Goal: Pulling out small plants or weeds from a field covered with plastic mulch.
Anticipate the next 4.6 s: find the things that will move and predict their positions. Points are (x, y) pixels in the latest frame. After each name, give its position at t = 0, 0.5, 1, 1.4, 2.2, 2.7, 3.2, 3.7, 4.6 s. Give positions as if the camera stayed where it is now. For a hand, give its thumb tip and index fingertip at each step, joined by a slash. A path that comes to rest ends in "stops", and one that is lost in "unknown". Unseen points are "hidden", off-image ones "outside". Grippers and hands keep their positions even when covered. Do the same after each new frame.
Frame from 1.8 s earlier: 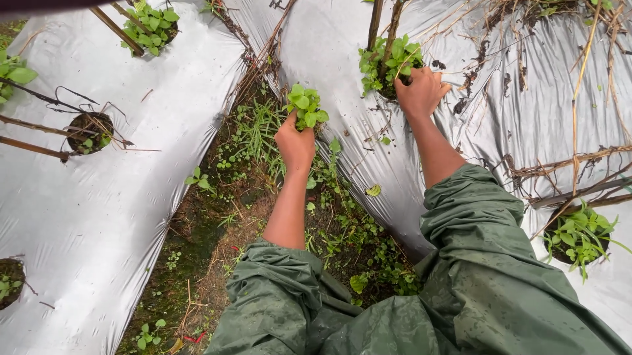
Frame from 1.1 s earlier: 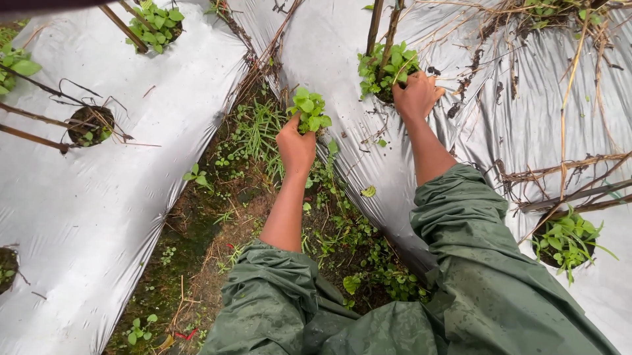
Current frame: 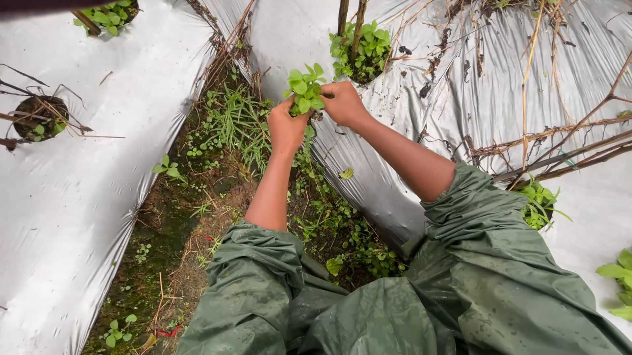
bunch of leafy green weeds: (305, 91) (287, 86) (285, 85) (275, 89) (295, 95) (292, 99) (272, 103) (271, 104) (281, 96)
left hand: (315, 105)/(306, 92) (293, 102)/(286, 91) (291, 103)/(282, 90) (281, 105)/(272, 93) (305, 107)/(289, 104) (298, 108)/(290, 101) (274, 116)/(274, 116) (272, 119)/(272, 116) (285, 111)/(283, 108)
right hand: (313, 95)/(313, 106) (368, 73)/(369, 60) (359, 70)/(361, 66) (359, 66)/(361, 69) (312, 104)/(313, 106) (307, 110)/(298, 107) (364, 82)/(361, 82) (348, 68)/(347, 61) (332, 62)/(330, 68)

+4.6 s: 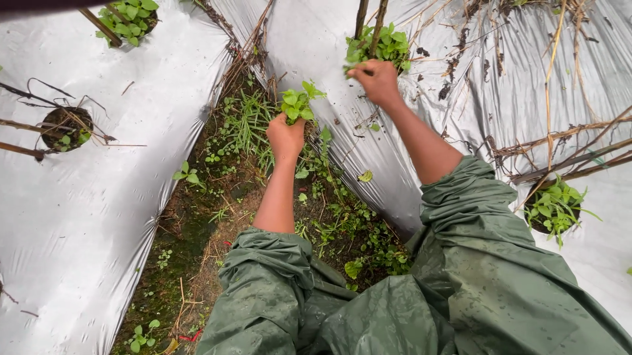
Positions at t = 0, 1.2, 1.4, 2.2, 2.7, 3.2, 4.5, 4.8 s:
bunch of leafy green weeds: (299, 104) (304, 105) (309, 109) (310, 99) (272, 82) (303, 76) (282, 79) (285, 85)
left hand: (304, 117)/(301, 115) (308, 119)/(304, 111) (312, 121)/(314, 120) (313, 115)/(313, 108) (277, 93)/(275, 90) (305, 87)/(300, 101) (291, 90)/(286, 90) (294, 97)/(288, 94)
right hand: (350, 69)/(347, 74) (347, 85)/(337, 84) (404, 106)/(393, 88) (388, 66)/(397, 60) (391, 59)/(395, 61) (388, 55)/(391, 63) (403, 53)/(401, 60) (384, 53)/(387, 42)

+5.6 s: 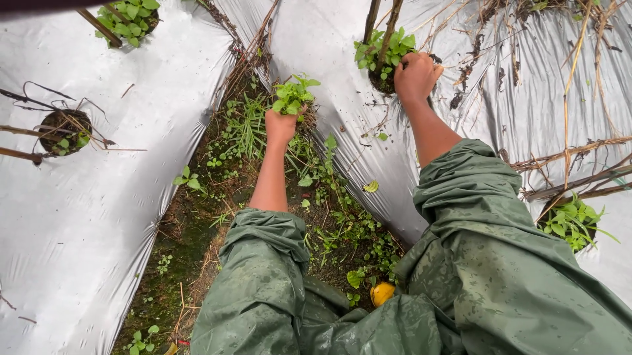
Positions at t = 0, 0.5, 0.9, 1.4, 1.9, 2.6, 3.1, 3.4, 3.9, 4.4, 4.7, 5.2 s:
bunch of leafy green weeds: (294, 97) (292, 97) (295, 96) (296, 94) (300, 90) (283, 94) (289, 89) (289, 89) (292, 87) (297, 82) stops
left hand: (307, 108)/(296, 108) (304, 109)/(292, 106) (310, 108)/(298, 105) (311, 107)/(299, 102) (309, 106)/(302, 99) (294, 106)/(289, 107) (299, 101)/(295, 101) (299, 102)/(294, 104) (304, 99)/(298, 101) (310, 93)/(300, 90) (306, 100)/(306, 94) (314, 102)/(306, 93)
right hand: (398, 64)/(399, 65) (399, 65)/(400, 64) (400, 63)/(406, 72) (368, 79)/(376, 82) (313, 96)/(314, 99) (401, 69)/(402, 79) (396, 59)/(403, 49) (399, 53)/(400, 53) (409, 27)/(410, 35) (363, 44)/(364, 51) (328, 78)/(330, 83) (314, 87)/(317, 91)

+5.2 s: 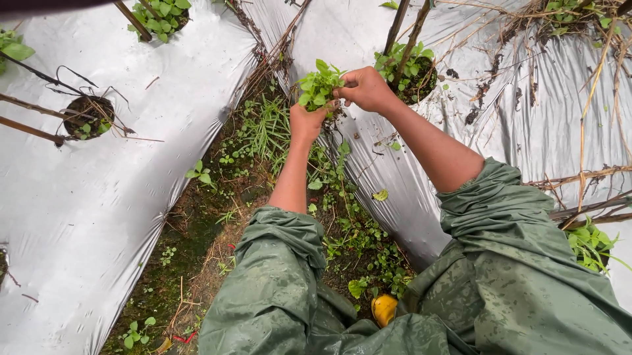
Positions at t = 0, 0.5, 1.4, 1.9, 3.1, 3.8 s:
bunch of leafy green weeds: (320, 86) (309, 90) (304, 93) (309, 88) (310, 86) (312, 94)
left hand: (331, 108)/(324, 98) (321, 106)/(313, 103) (317, 105)/(306, 105) (321, 102)/(310, 99) (316, 97)/(313, 100) (314, 109)/(312, 102)
right hand: (333, 92)/(336, 96) (414, 90)/(410, 94) (406, 83)/(404, 80) (392, 73)/(396, 79) (347, 91)/(344, 98) (418, 66)/(421, 58)

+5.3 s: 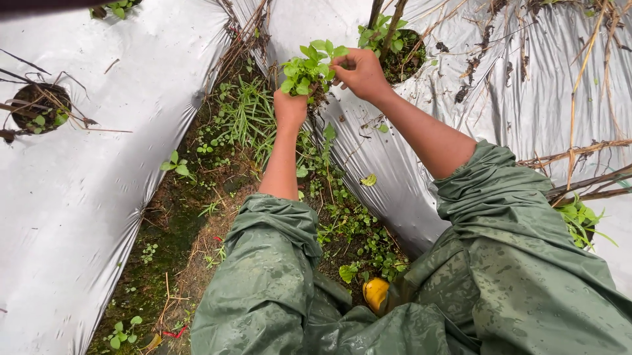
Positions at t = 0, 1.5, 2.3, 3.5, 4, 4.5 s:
bunch of leafy green weeds: (307, 72) (289, 81) (303, 77) (299, 74) (298, 77) (305, 74)
left hand: (311, 89)/(306, 86) (290, 101)/(287, 91) (302, 98)/(302, 90) (300, 91)/(299, 83) (299, 95)/(297, 83) (303, 97)/(304, 84)
right hand: (332, 68)/(331, 69) (398, 54)/(399, 66) (363, 67)/(367, 72) (396, 67)/(397, 71) (398, 52)/(397, 60) (404, 37)/(409, 47)

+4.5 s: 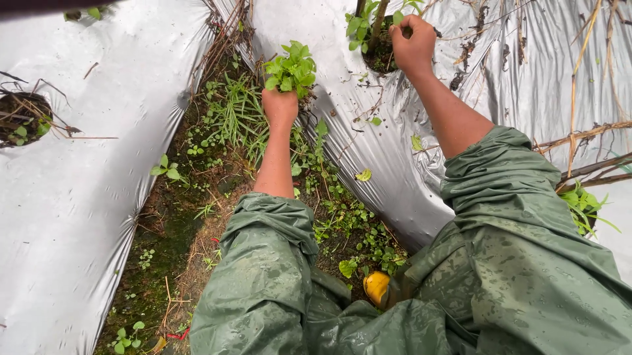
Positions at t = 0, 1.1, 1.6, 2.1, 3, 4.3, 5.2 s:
bunch of leafy green weeds: (291, 70) (283, 64) (280, 70) (284, 66) (292, 69) (281, 78) (306, 75)
left hand: (290, 94)/(290, 80) (294, 77)/(290, 75) (293, 81)/(287, 82) (291, 83)/(288, 79) (297, 80)/(296, 83) (284, 94)/(284, 88) (307, 90)/(304, 95)
right hand: (391, 25)/(397, 36) (324, 70)/(313, 66) (368, 49)/(367, 40) (339, 45)/(338, 48) (330, 68)/(320, 68) (388, 28)/(388, 40) (325, 77)/(320, 84)

